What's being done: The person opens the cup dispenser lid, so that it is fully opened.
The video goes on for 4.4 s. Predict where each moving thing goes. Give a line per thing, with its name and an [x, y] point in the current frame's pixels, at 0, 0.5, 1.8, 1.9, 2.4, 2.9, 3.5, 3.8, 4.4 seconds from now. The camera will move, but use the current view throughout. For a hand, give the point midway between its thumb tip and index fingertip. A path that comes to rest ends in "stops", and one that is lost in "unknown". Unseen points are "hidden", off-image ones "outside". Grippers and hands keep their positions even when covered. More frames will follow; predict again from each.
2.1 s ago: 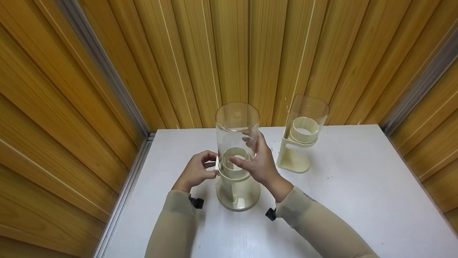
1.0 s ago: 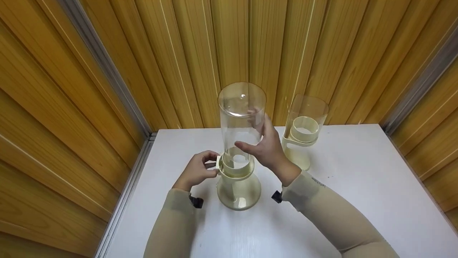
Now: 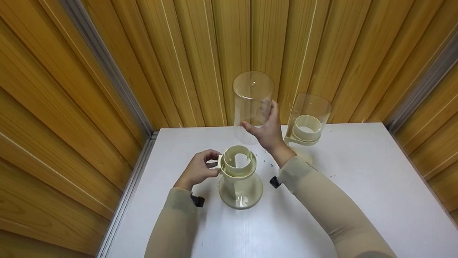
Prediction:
clear cylindrical dispenser lid: [253, 107] [252, 113] [243, 129] stops
left hand: [225, 166] [225, 166] [225, 166] [225, 166] [225, 166] [225, 166] [225, 167] [225, 165] [220, 155]
right hand: [258, 113] [258, 116] [250, 133] [250, 133] [250, 136] [253, 137] [254, 138] [257, 141] [268, 150]

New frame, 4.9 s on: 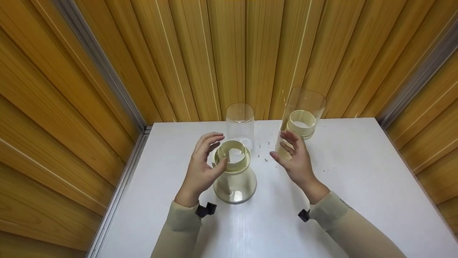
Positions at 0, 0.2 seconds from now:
right hand: [282, 144] [295, 141]

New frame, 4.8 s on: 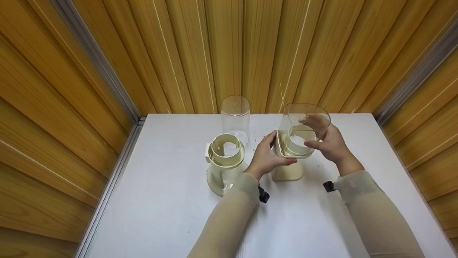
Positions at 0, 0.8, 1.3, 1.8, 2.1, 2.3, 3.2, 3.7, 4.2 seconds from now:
clear D-shaped dispenser lid: [304, 129] [304, 130] [305, 129] [305, 129] [305, 128] [305, 128] [307, 128] [305, 128] [326, 108]
right hand: [309, 131] [309, 132] [310, 132] [310, 132] [310, 131] [310, 131] [311, 131] [311, 129] [331, 111]

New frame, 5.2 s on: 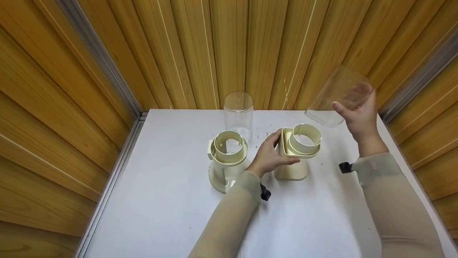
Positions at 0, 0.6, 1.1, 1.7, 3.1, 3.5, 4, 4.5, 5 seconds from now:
clear D-shaped dispenser lid: [339, 96] [325, 106] [318, 113] [309, 117] [300, 126] stops
right hand: [347, 96] [334, 103] [327, 110] [316, 118] [311, 128] [311, 129] [308, 131] stops

